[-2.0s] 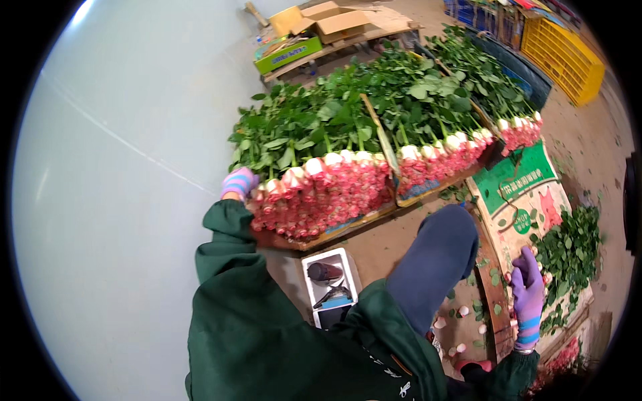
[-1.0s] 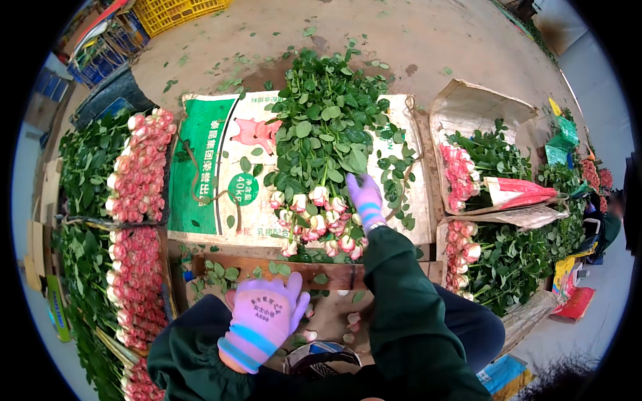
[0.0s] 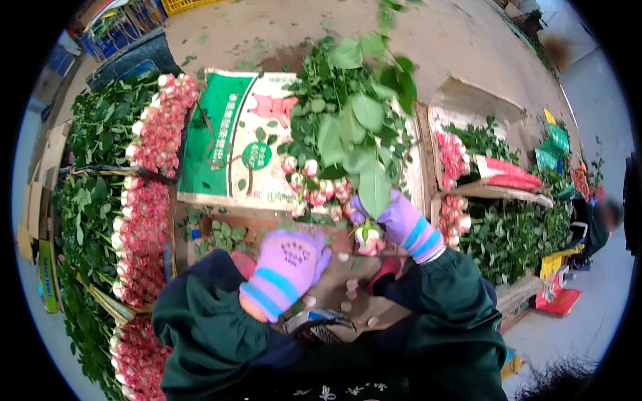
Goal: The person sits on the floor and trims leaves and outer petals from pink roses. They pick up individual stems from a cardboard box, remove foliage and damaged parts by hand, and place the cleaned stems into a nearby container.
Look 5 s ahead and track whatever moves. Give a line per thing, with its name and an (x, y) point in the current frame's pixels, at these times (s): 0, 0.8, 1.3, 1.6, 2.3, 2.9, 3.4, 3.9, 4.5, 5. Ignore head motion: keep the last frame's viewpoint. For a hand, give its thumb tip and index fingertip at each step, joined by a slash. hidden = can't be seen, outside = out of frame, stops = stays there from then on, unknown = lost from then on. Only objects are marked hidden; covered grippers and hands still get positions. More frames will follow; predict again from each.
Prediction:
pink rose with leafy stem: (373, 130) (362, 178) (359, 165) (320, 165) (69, 264) (88, 353) hidden hidden hidden hidden
pink rose with leafy stem: hidden hidden hidden hidden hidden hidden hidden (340, 139) (357, 168) (375, 164)
left hand: (325, 252)/(315, 241) (363, 250)/(348, 187) (342, 268)/(347, 244) (338, 267)/(335, 249) (139, 321)/(134, 316) (96, 342)/(100, 353) (304, 263)/(282, 259) (316, 245)/(302, 240) (333, 259)/(323, 246) (335, 252)/(335, 221)
right hand: (362, 199)/(355, 202) (368, 203)/(353, 176) (373, 219)/(371, 218) (376, 219)/(380, 213) (272, 283)/(250, 241) (321, 232)/(313, 209) (335, 190)/(333, 189) (340, 161)/(348, 160) (368, 199)/(358, 201) (375, 190)/(350, 190)

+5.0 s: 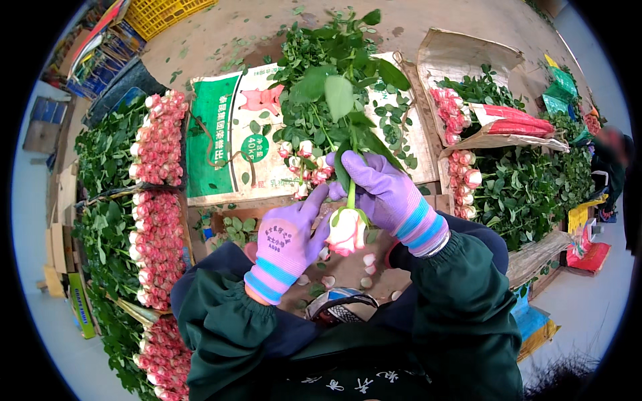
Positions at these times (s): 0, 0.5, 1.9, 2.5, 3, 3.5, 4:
pink rose with leafy stem: (349, 125) (349, 147) (288, 215) (289, 229) (299, 216) (181, 200) (123, 267)
left hand: (329, 222)/(324, 191) (349, 220)/(331, 162) (342, 263)/(349, 240) (327, 259)/(334, 246) (332, 265)/(330, 246) (242, 275)/(241, 259) (137, 252)/(146, 264)
right hand: (352, 151)/(330, 156) (344, 151)/(326, 149) (376, 214)/(364, 204) (345, 234)/(346, 235) (355, 219)/(350, 213) (235, 276)/(219, 243) (317, 253)/(309, 230)

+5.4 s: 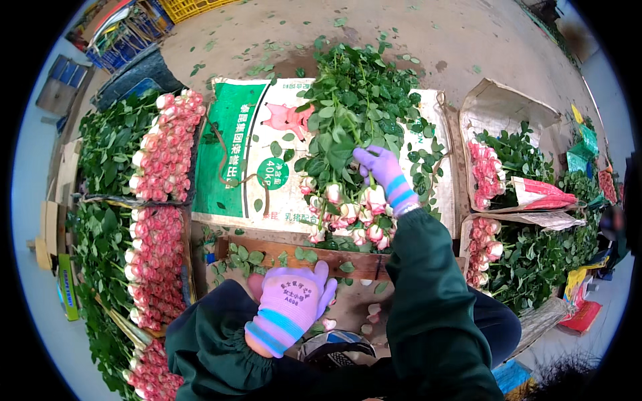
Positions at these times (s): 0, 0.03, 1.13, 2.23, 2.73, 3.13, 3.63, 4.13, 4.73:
pink rose with leafy stem: (353, 135) (353, 133) (376, 183) (398, 233) (360, 178) (293, 208) (293, 261) (300, 268) (315, 212)
left hand: (330, 284)/(318, 271) (329, 286)/(318, 271) (323, 293)/(307, 291) (379, 325)/(379, 267) (361, 333)/(378, 304) (358, 331)/(367, 305) (344, 330)/(355, 310) (338, 335)/(351, 310) (336, 325)/(323, 310)
right hand: (353, 155)/(355, 160) (355, 152)/(355, 159) (377, 219)/(379, 221) (404, 233)/(368, 215) (386, 261)/(391, 262) (398, 272)/(400, 266) (365, 281)/(366, 275) (352, 277)/(352, 280) (344, 298)/(351, 287)

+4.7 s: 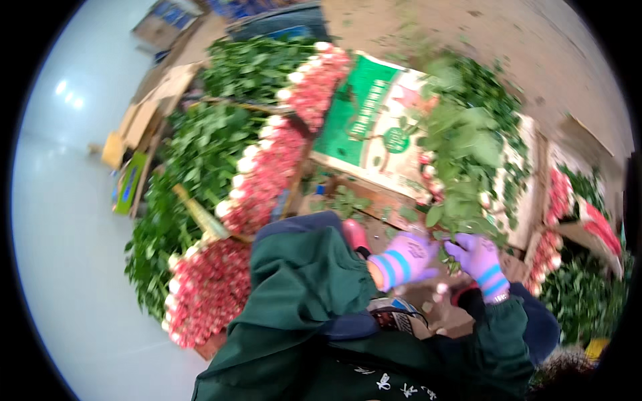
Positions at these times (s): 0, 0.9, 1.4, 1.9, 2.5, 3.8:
pink rose with leafy stem: (451, 165) (200, 175) hidden hidden hidden hidden
pink rose with leafy stem: hidden hidden hidden (472, 152) (532, 164) (475, 173)
left hand: (435, 268)/(428, 253) (232, 178)/(222, 187) (437, 200)/(423, 194) (440, 212)/(430, 206) (453, 236)/(449, 217) (468, 271)/(487, 251)
right hand: (448, 247)/(454, 243) (457, 247)/(460, 233) (465, 186)/(468, 187) (457, 172)/(471, 170) (521, 183)/(510, 188) (497, 253)/(498, 236)

